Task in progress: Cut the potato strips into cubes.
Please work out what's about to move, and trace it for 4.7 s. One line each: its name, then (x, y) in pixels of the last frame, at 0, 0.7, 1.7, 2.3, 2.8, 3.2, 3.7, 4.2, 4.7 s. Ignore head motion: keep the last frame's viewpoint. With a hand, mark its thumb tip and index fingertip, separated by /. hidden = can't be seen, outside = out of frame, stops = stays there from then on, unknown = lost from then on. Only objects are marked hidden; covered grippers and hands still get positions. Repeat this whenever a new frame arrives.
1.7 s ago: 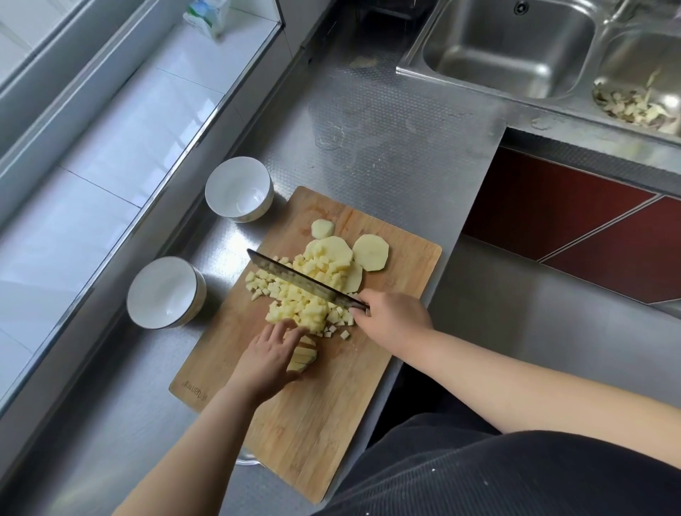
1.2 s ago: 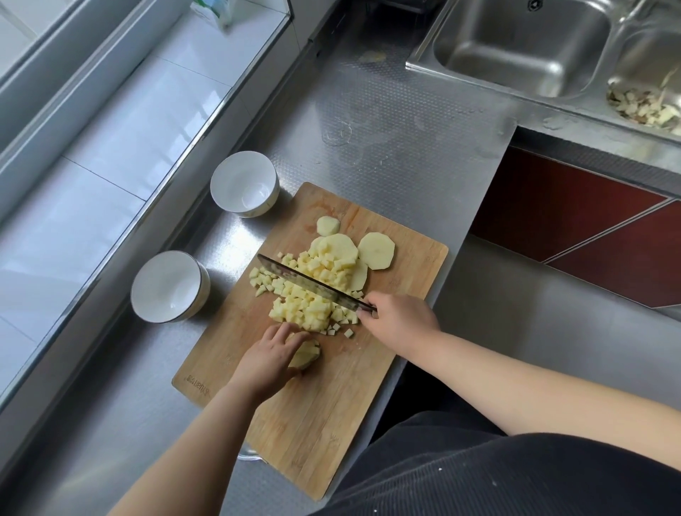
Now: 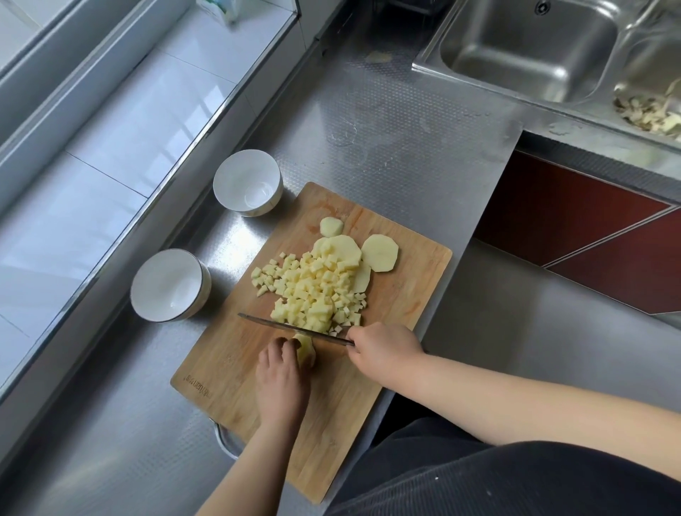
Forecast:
cleaver with wooden handle: (295, 329) (294, 337) (296, 345) (298, 339) (297, 353) (299, 351) (312, 342) (290, 360) (303, 347)
bunch of potato strips: (304, 350) (300, 349) (297, 356) (299, 364) (297, 374) (300, 374) (303, 382) (301, 376) (298, 380)
left hand: (303, 379)/(293, 355) (296, 378)/(293, 357) (292, 371)/(294, 356) (293, 375)/(293, 361) (294, 379)/(296, 365) (295, 382)/(298, 365) (296, 384)/(299, 368) (290, 387)/(292, 368) (288, 385)/(291, 372)
right hand: (348, 334)/(354, 337) (363, 346)/(357, 346) (369, 356)/(363, 361) (355, 351)/(362, 353) (371, 366)/(365, 370) (374, 366)/(367, 367) (361, 360)/(372, 365) (365, 374)/(358, 374) (351, 361)/(364, 369)

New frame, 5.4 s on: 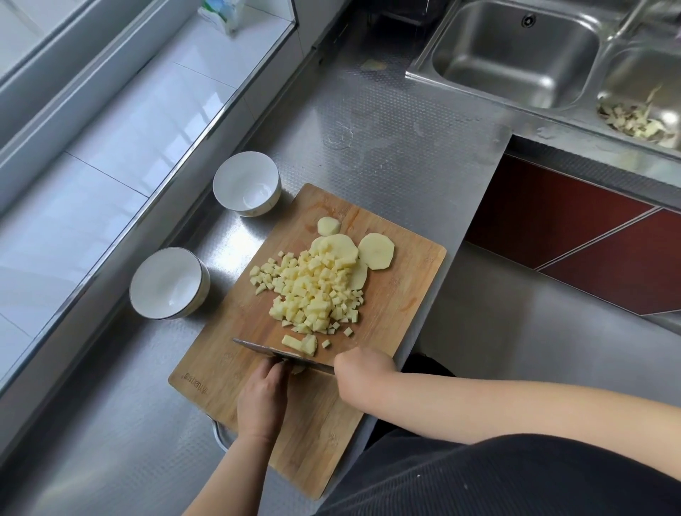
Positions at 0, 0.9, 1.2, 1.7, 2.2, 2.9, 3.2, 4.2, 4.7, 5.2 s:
cleaver with wooden handle: (285, 356) (296, 322) (307, 297) (318, 283) (308, 327) (305, 325) (304, 313) (333, 313) (336, 332) (339, 326)
bunch of potato strips: (295, 365) (305, 345) (332, 323) (332, 323) (332, 323) hidden hidden hidden hidden hidden
pile of diced potato: (310, 289) (310, 289) (310, 289) (310, 289) (310, 289) (314, 281) (311, 274) (339, 259) stops
left hand: (287, 384)/(289, 368) (285, 341)/(285, 335) (306, 334)/(296, 316) (308, 308)/(295, 291) (233, 322)/(237, 322) (224, 313)/(228, 311) (232, 313)/(237, 312) (308, 291)/(297, 288) (355, 301)/(339, 296) (320, 262)/(318, 265)
right hand: (354, 370)/(349, 369) (344, 336)/(347, 329) (350, 318)/(350, 307) (358, 305)/(361, 304) (350, 339)/(358, 340) (347, 329)/(357, 325) (349, 314)/(356, 312) (385, 320)/(388, 292) (388, 330)/(386, 295) (395, 320)/(389, 292)

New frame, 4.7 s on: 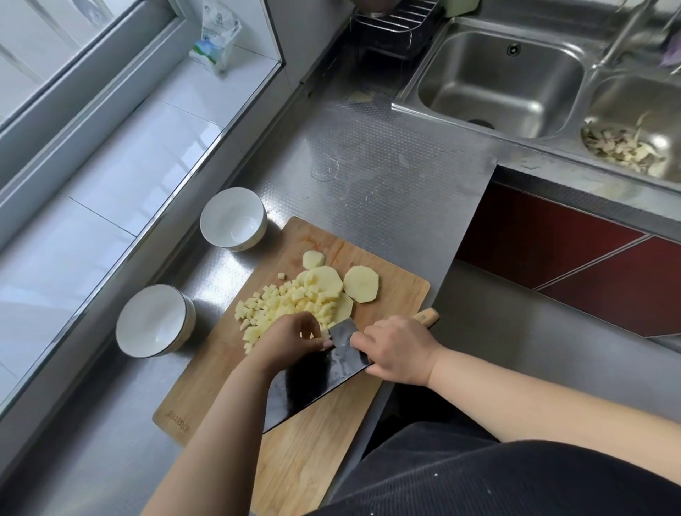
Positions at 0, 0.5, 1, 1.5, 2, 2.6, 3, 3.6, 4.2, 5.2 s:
cleaver with wooden handle: (312, 376) (316, 368) (356, 260) (376, 230) (376, 226) (380, 230) (371, 242) (381, 241) (389, 241) (333, 265)
round potato slice: (325, 281) (325, 281) (325, 281) (332, 283) (321, 287) (305, 268) (293, 273) (333, 270) (367, 288) (300, 340)
round potato slice: (361, 284) (361, 284) (361, 284) (361, 284) (361, 284) (361, 284) (361, 284) (361, 284) (374, 290) hidden
left hand: (332, 341)/(318, 336) (300, 301)/(298, 304) (301, 285)/(292, 271) (342, 290)/(332, 261) (317, 283)/(315, 267) (299, 267)/(296, 265) (296, 279)/(299, 274) (333, 264)/(329, 250) (372, 298)/(363, 258) (296, 334)/(304, 317)
right hand: (366, 371)/(362, 339) (374, 361)/(366, 333) (399, 279)/(407, 265) (411, 260)/(415, 253) (410, 256)/(415, 248) (413, 261)/(417, 253) (407, 266)/(410, 261) (415, 268)/(417, 263) (422, 267)/(424, 264) (364, 283)/(378, 301)

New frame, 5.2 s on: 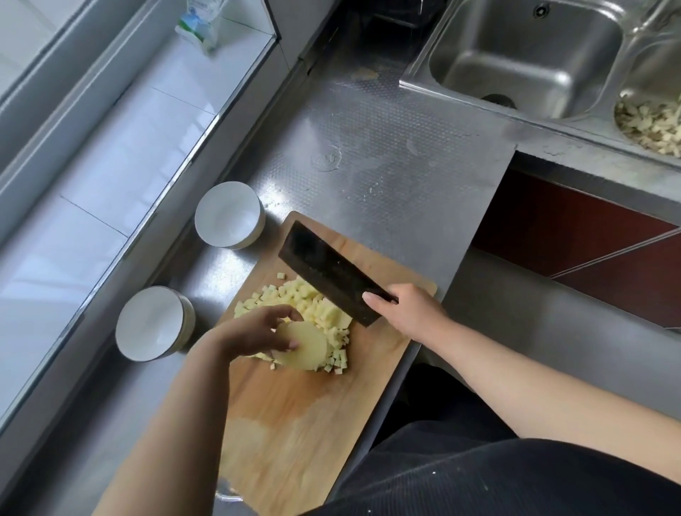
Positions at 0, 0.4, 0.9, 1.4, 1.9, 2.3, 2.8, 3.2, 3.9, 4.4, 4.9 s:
cleaver with wooden handle: (332, 272) (289, 357) (300, 354) (297, 349) (294, 352) (277, 361) (277, 370) (291, 359) (279, 378) (289, 367) (278, 384)
pile of diced potato: (298, 309) (281, 316) (285, 321) stops
round potato slice: (300, 346) (265, 425) (289, 410) (297, 375) (298, 376) (300, 373) (299, 376) (300, 380) stops
left hand: (295, 343)/(304, 325) (260, 427)/(263, 415) (282, 417)/(282, 408) (316, 382)/(281, 351) (312, 383)/(282, 354) (302, 397)/(296, 386) (296, 396)/(295, 380) (296, 400)/(292, 386) (292, 402)/(291, 385) stops
right hand: (365, 292)/(380, 311) (321, 349)/(349, 354) (331, 346)/(355, 340) (330, 340)/(353, 336) (328, 347)/(348, 343) (327, 355)/(338, 354) (346, 365)/(347, 370) (339, 362)/(353, 359) (356, 370)/(352, 374) (337, 368)/(355, 367) (350, 379)/(350, 384)

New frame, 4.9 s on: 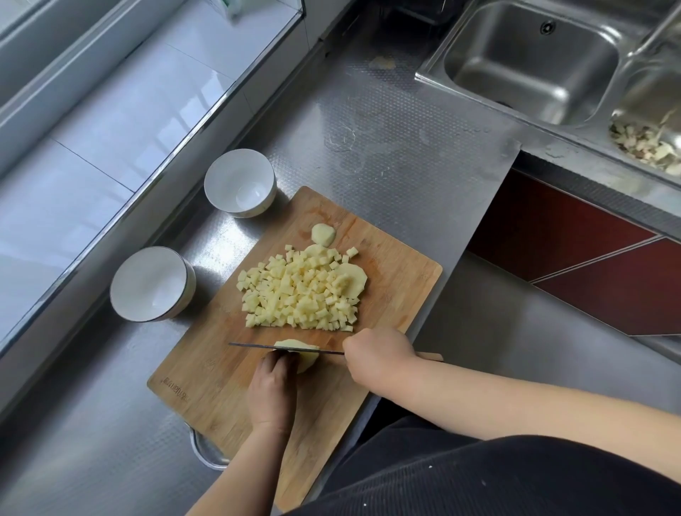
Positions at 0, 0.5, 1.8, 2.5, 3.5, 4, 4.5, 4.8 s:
cleaver with wooden handle: (287, 348) (294, 346) (296, 347) (285, 359) (291, 360) (290, 358) (297, 351) (306, 352)
round potato slice: (300, 355) (300, 354) (297, 356) (292, 357) (294, 365) (291, 365) (296, 361) (294, 372)
left hand: (292, 368)/(291, 358) (292, 375)/(291, 365) (291, 379)/(291, 370) (290, 388)/(289, 370) (296, 351)/(309, 349) (296, 350)/(309, 353) (302, 339)/(306, 343) (300, 337)/(302, 344)
right hand: (361, 346)/(359, 352) (350, 348)/(363, 350) (346, 352)/(362, 351) (362, 362)/(358, 368) (353, 358)/(358, 359) (346, 353)/(358, 356) (346, 348)/(362, 346) (358, 346)/(374, 343)

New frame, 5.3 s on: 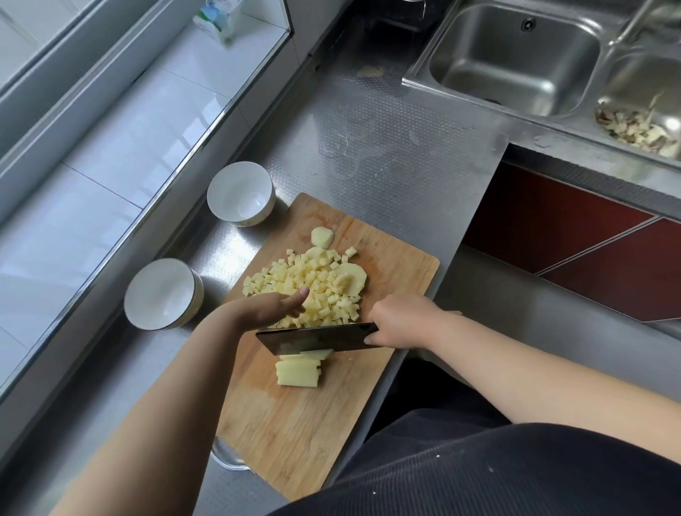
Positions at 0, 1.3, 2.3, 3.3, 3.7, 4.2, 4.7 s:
cleaver with wooden handle: (316, 338) (307, 309) (304, 316) (287, 327) (288, 339) (291, 339) (295, 328)
round potato slice: (300, 368) (306, 362) (304, 355) (304, 355) (306, 351) (306, 350) (304, 358)
left hand: (310, 287)/(307, 311) (313, 377)/(303, 342) (315, 369)/(293, 336) (315, 371)/(298, 358) (308, 372)/(299, 363) (309, 363)/(296, 357) (311, 367)/(297, 366)
right hand: (364, 334)/(383, 332) (346, 320)/(361, 321) (364, 332)/(358, 306) (333, 331)/(330, 320) (334, 345)/(337, 341) (345, 346)/(351, 346) (340, 340)/(355, 346)

